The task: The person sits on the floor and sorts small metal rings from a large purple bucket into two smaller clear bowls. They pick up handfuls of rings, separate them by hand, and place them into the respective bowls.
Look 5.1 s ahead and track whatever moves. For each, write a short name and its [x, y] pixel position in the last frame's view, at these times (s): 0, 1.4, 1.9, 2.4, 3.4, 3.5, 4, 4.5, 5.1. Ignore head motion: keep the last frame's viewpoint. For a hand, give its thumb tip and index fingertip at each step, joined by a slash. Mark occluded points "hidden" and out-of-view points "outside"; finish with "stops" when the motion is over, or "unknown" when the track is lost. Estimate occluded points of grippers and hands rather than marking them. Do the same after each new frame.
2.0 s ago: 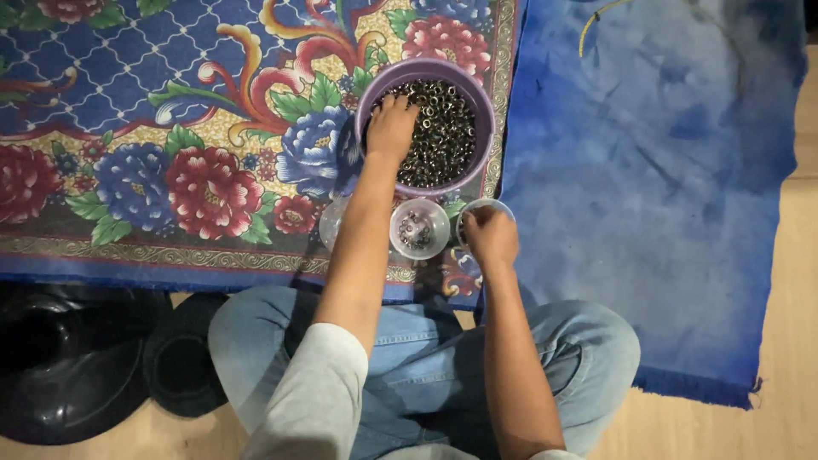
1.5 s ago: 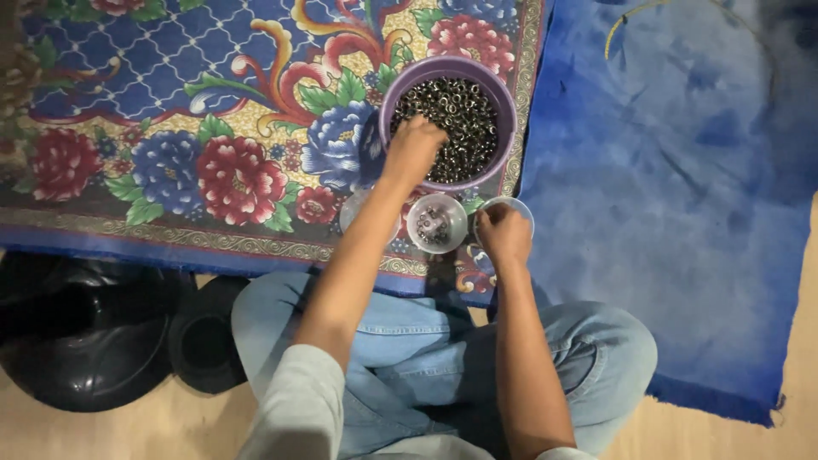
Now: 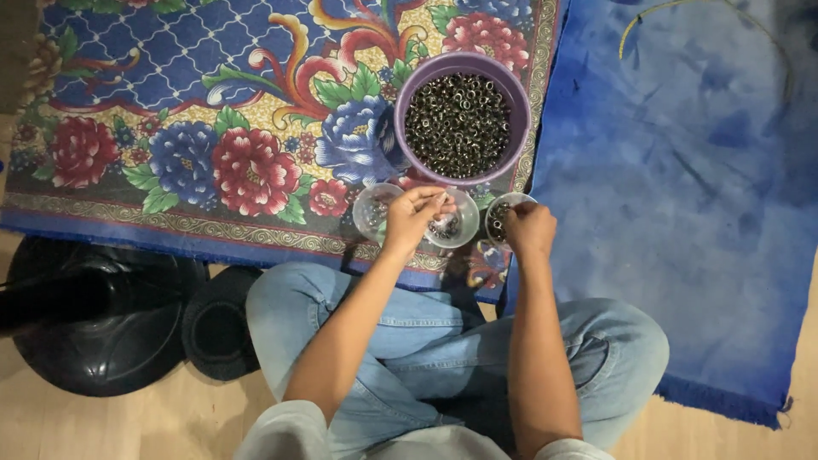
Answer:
handful of small metal rings: [442, 202] [434, 204] hidden hidden hidden hidden hidden [446, 152] [449, 214]
left hand: [442, 197]/[443, 190] [450, 199]/[452, 193] [447, 209]/[449, 204] [447, 206]/[448, 203] [449, 190]/[450, 188] [450, 175]/[453, 173] [454, 157]/[456, 162] [453, 158]/[456, 145] [450, 226]/[453, 211]
right hand: [512, 213]/[513, 211] [498, 214]/[500, 208] [476, 148]/[477, 144] [477, 150]/[481, 142] [511, 225]/[514, 216] [513, 222]/[515, 214] [536, 201]/[539, 198] [521, 199]/[522, 197] [458, 214]/[456, 212]

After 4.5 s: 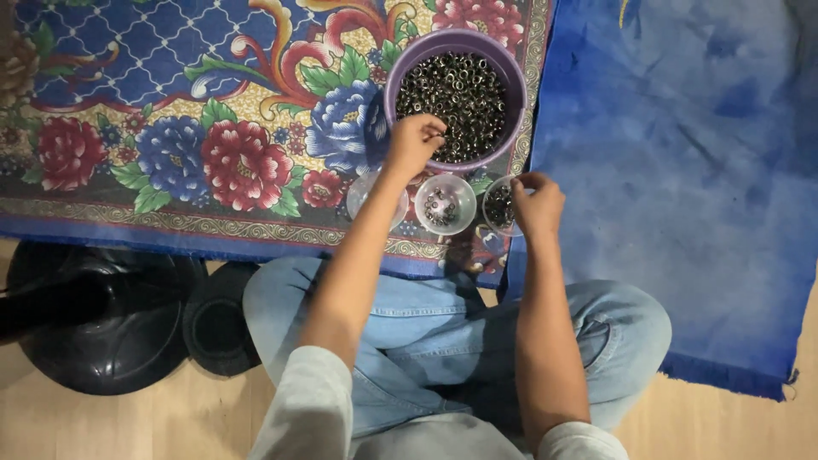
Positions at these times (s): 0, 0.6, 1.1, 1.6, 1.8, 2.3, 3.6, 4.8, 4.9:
handful of small metal rings: [436, 135] [440, 201] [420, 170] hidden hidden hidden hidden hidden hidden
left hand: [443, 141]/[446, 128] [441, 213]/[444, 197] [434, 170]/[437, 162] [418, 106]/[422, 110] [416, 104]/[418, 109] [443, 185]/[445, 183] [455, 220]/[455, 204] [450, 197]/[454, 190] [450, 201]/[452, 192]
right hand: [515, 181]/[516, 179] [448, 200]/[447, 198] [499, 195]/[499, 187] [504, 185]/[508, 181] [503, 184]/[508, 179] [497, 179]/[500, 175] [497, 91]/[501, 90] [467, 191]/[471, 180] [487, 202]/[493, 187]

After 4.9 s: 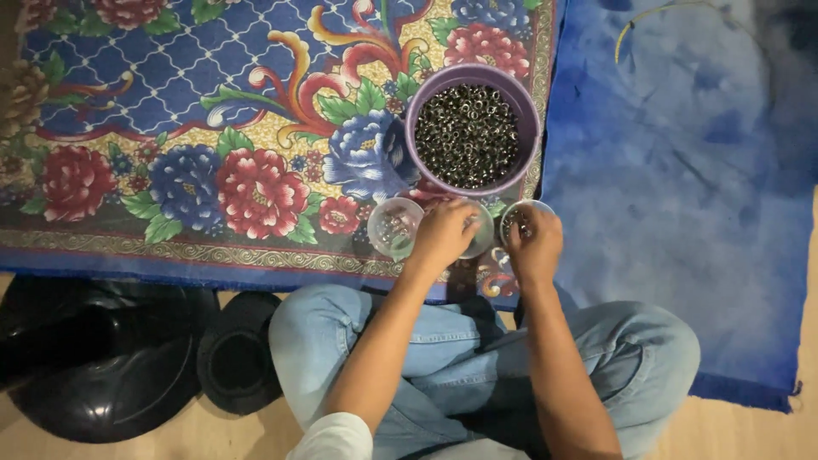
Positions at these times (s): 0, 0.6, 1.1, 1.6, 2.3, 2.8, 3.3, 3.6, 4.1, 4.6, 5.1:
left hand: [479, 225]/[480, 216] [471, 233]/[473, 217] [466, 238]/[465, 226] [467, 226]/[466, 211] [475, 221]/[479, 208] [474, 225]/[476, 211] [475, 232]/[473, 219] [468, 230]/[468, 217] [469, 226]/[468, 212] [481, 215]/[482, 203] [474, 214]/[478, 209]
right hand: [513, 225]/[518, 211] [482, 156]/[482, 143] [447, 141]/[451, 137] [459, 154]/[464, 147] [484, 210]/[495, 206] [512, 216]/[529, 209] [502, 209]/[516, 203] [460, 169]/[459, 164] [462, 156]/[458, 149] [484, 209]/[486, 206] [505, 225]/[512, 213]

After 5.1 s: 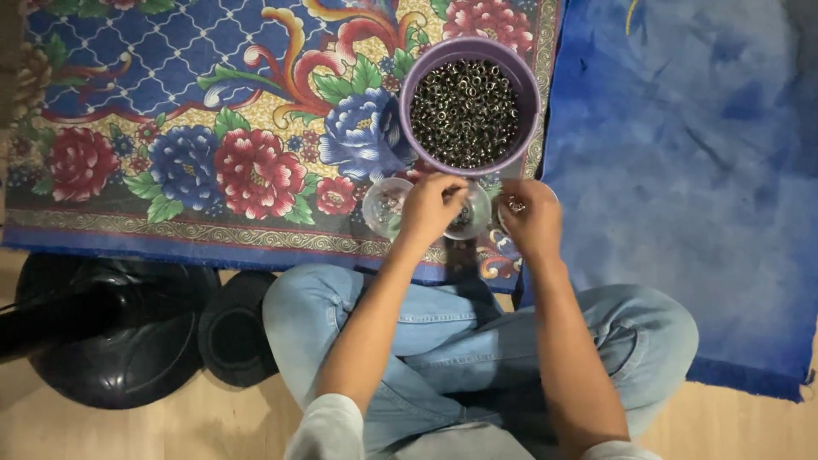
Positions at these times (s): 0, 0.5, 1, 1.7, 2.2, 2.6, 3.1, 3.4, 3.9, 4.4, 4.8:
handful of small metal rings: [454, 193] hidden hidden [468, 179] [459, 204] [447, 189] [455, 194] [463, 197] [462, 201] [472, 205] [460, 202]
left hand: [465, 193]/[469, 187] [443, 151]/[444, 143] [447, 144]/[446, 142] [466, 186]/[468, 182] [454, 210]/[457, 203] [454, 189]/[451, 184] [463, 196]/[459, 190] [470, 198]/[470, 195] [470, 205]/[466, 198] [474, 211]/[470, 206] [462, 199]/[461, 194]
right hand: [498, 205]/[505, 192] [569, 180]/[572, 177] [559, 174]/[560, 173] [491, 185]/[489, 167] [464, 205]/[462, 200] [476, 194]/[479, 186] [497, 190]/[499, 183] [517, 206]/[515, 197] [519, 207]/[515, 200] [471, 216]/[471, 200] [499, 205]/[501, 193]

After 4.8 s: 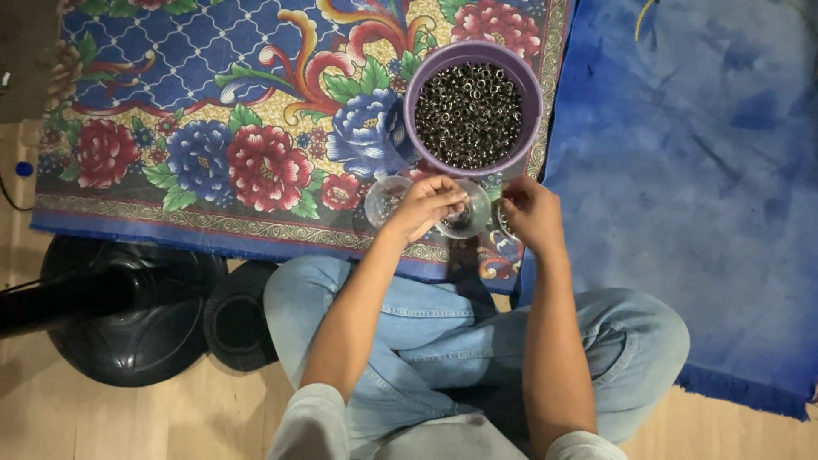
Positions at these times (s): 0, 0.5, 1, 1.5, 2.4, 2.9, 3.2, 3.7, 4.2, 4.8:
handful of small metal rings: [459, 198] [450, 203] hidden hidden [457, 198] [468, 213] [467, 211] [460, 211] [419, 207] [373, 203]
left hand: [461, 195]/[460, 191] [455, 210]/[455, 205] [472, 154]/[471, 153] [451, 113]/[449, 118] [465, 200]/[466, 196] [468, 220]/[469, 210] [467, 219]/[467, 201] [458, 218]/[454, 193] [399, 206]/[408, 203] [381, 208]/[382, 201]
right hand: [499, 203]/[501, 191] [510, 198]/[521, 191] [503, 190]/[511, 185] [499, 188]/[507, 181] [493, 188]/[488, 183] [475, 213]/[469, 206] [472, 209]/[471, 210] [464, 204]/[464, 204] [477, 197]/[476, 196] [528, 203]/[529, 202]

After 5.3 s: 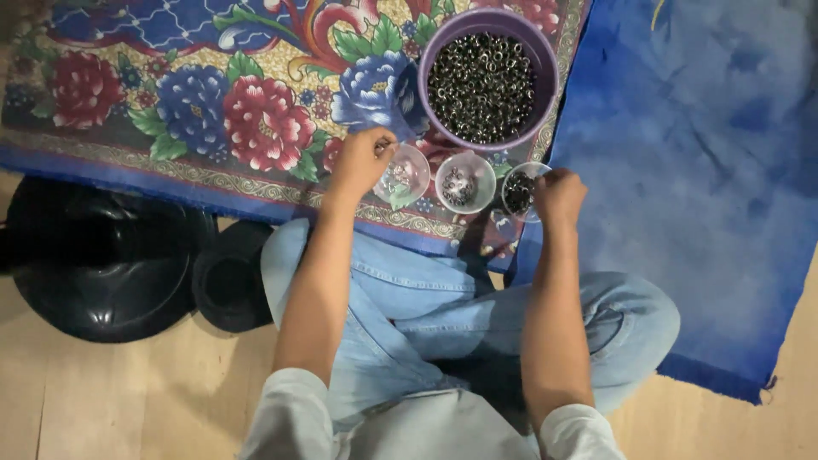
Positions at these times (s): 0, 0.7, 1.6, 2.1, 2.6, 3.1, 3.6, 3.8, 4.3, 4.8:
handful of small metal rings: [382, 147] [370, 127] [371, 128] [375, 129] [377, 131] [470, 175] [476, 177] [463, 167] [461, 170] [475, 180]
pinch of small metal rings: hidden hidden [512, 116] [547, 143] [546, 158] [492, 178] [485, 179] [513, 174] [534, 185] [482, 179]
left hand: [396, 150]/[399, 143] [386, 122]/[387, 118] [387, 122]/[388, 119] [391, 124]/[393, 120] [393, 129]/[394, 125] [477, 185]/[486, 168] [475, 175]/[480, 170] [467, 165]/[471, 162] [465, 168]/[469, 164] [474, 179]/[476, 177]
right hand: [542, 179]/[546, 176] [507, 117]/[503, 115] [503, 119]/[504, 112] [536, 144]/[535, 134] [552, 157]/[550, 146] [499, 185]/[491, 171] [487, 180]/[488, 178] [512, 172]/[515, 168] [533, 189]/[541, 177] [482, 183]/[483, 175]

